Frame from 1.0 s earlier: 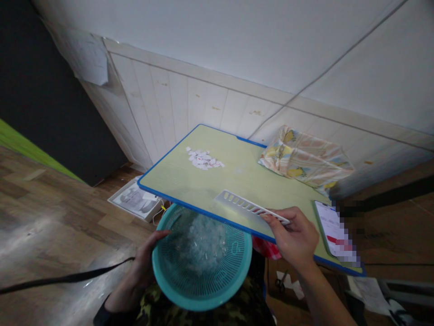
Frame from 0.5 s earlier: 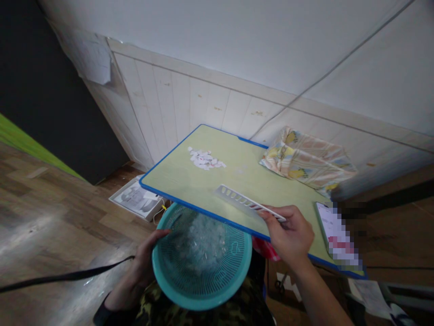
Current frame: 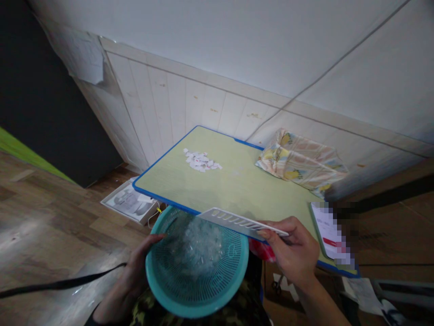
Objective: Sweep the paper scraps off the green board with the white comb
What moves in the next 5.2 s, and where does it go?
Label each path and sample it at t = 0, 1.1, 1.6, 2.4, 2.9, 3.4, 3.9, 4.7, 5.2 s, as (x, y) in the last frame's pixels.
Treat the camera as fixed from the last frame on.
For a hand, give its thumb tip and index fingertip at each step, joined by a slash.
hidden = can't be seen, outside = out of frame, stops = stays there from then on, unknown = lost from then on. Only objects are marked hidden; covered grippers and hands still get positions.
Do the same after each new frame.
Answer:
white slotted plastic comb: (242, 224) (268, 187) (257, 183) (253, 181) (259, 187) (245, 182) (252, 198) (247, 222) (252, 225)
left hand: (167, 237)/(168, 239) (169, 239)/(171, 239) (169, 239)/(171, 239) (169, 239)/(171, 239) (169, 239)/(172, 240) (168, 239)/(171, 240) (169, 239)/(172, 239) (173, 240)/(178, 237) (173, 239)/(177, 239)
right hand: (262, 225)/(267, 229) (279, 192)/(285, 195) (268, 186)/(274, 190) (266, 183)/(272, 187) (269, 191)/(276, 195) (254, 187)/(260, 191) (265, 202)/(269, 204) (264, 227)/(264, 226) (269, 231)/(273, 231)

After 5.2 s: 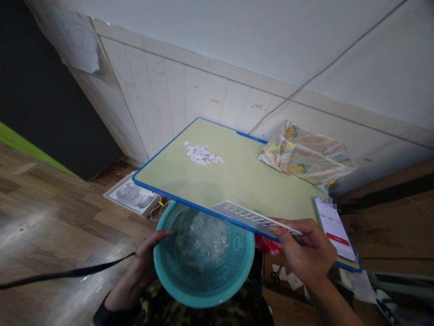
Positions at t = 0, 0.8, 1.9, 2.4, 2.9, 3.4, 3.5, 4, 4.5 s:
white slotted plastic comb: (255, 220) (266, 160) (253, 175) (250, 177) (251, 178) (254, 180) (261, 181) (256, 196) (253, 200)
right hand: (273, 227)/(277, 227) (275, 164)/(281, 168) (265, 178)/(262, 177) (262, 177)/(259, 176) (264, 177)/(262, 175) (271, 180)/(270, 178) (277, 182)/(276, 179) (272, 200)/(268, 200) (269, 205)/(264, 206)

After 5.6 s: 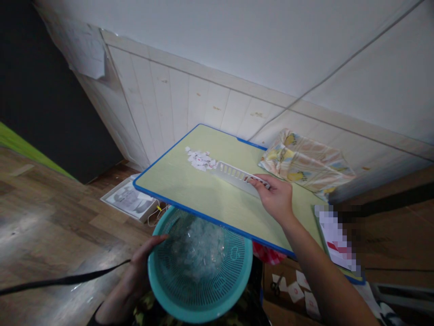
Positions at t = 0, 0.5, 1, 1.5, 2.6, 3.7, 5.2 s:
white slotted plastic comb: (241, 177) (241, 184) (250, 183) (256, 180) (226, 218) (251, 175) (244, 202)
right hand: (252, 180)/(249, 179) (254, 184)/(251, 183) (265, 185)/(262, 183) (269, 183)/(267, 181) (249, 217)/(241, 219) (263, 174)/(263, 173) (261, 198)/(259, 197)

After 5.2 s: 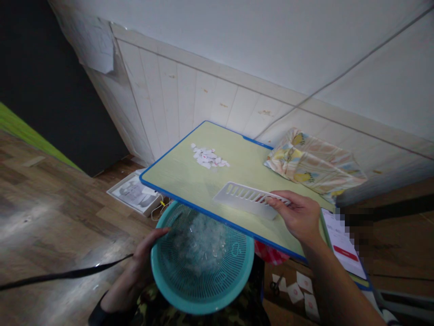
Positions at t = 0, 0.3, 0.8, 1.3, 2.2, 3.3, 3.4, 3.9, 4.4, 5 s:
white slotted plastic comb: (250, 200) (246, 203) (248, 211) (238, 186) (245, 170) (244, 178) (247, 176) (243, 178) (243, 177) (250, 176)
left hand: (171, 232)/(175, 234) (171, 231)/(176, 234) (171, 231)/(175, 234) (167, 230)/(170, 232) (166, 230)/(167, 231) (165, 228)/(170, 230) (165, 228)/(170, 231) (166, 228)/(170, 230) (167, 229)/(170, 230) (167, 229)/(174, 220)
right hand: (267, 197)/(265, 197) (264, 201)/(260, 202) (267, 205)/(266, 204) (251, 187)/(248, 186) (257, 168)/(257, 168) (257, 171)/(257, 170) (258, 169)/(258, 168) (258, 172)/(257, 170) (257, 171)/(256, 171) (264, 169)/(263, 168)

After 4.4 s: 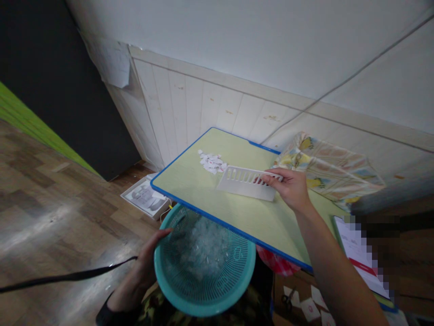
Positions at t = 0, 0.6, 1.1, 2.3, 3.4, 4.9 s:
white slotted plastic comb: (248, 183) (256, 182) (247, 184) (254, 177) (240, 189) (237, 201)
left hand: (174, 233)/(177, 234) (174, 233)/(181, 225) (175, 233)/(181, 225) (173, 233)/(179, 235) (174, 232)/(179, 235) (172, 233)/(174, 236)
right hand: (262, 177)/(261, 177) (269, 175)/(269, 174) (263, 179)/(262, 178) (266, 172)/(266, 172) (253, 184)/(253, 183) (249, 191)/(251, 192)

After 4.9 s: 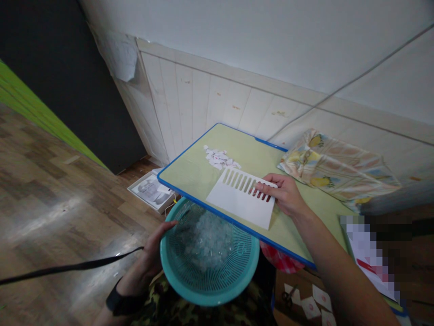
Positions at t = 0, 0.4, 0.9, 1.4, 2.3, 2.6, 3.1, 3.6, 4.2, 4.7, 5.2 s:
white slotted plastic comb: (243, 197) (265, 173) (249, 170) (246, 167) (246, 163) (245, 163) (241, 165) (240, 158) (244, 167) (239, 195) (247, 175)
left hand: (178, 225)/(180, 228) (179, 224)/(185, 219) (179, 224)/(182, 225) (177, 223)/(179, 225) (176, 223)/(178, 226) (176, 224)/(176, 226) (177, 224)/(177, 226) (177, 223)/(177, 225) (177, 223)/(179, 225) stops
right hand: (256, 187)/(258, 189) (278, 167)/(279, 166) (260, 164)/(260, 165) (257, 158)/(257, 160) (256, 154)/(255, 156) (254, 154)/(254, 155) (249, 155)/(250, 156) (246, 152)/(246, 152) (257, 165)/(257, 164) (256, 195)/(250, 194) (260, 180)/(255, 178)

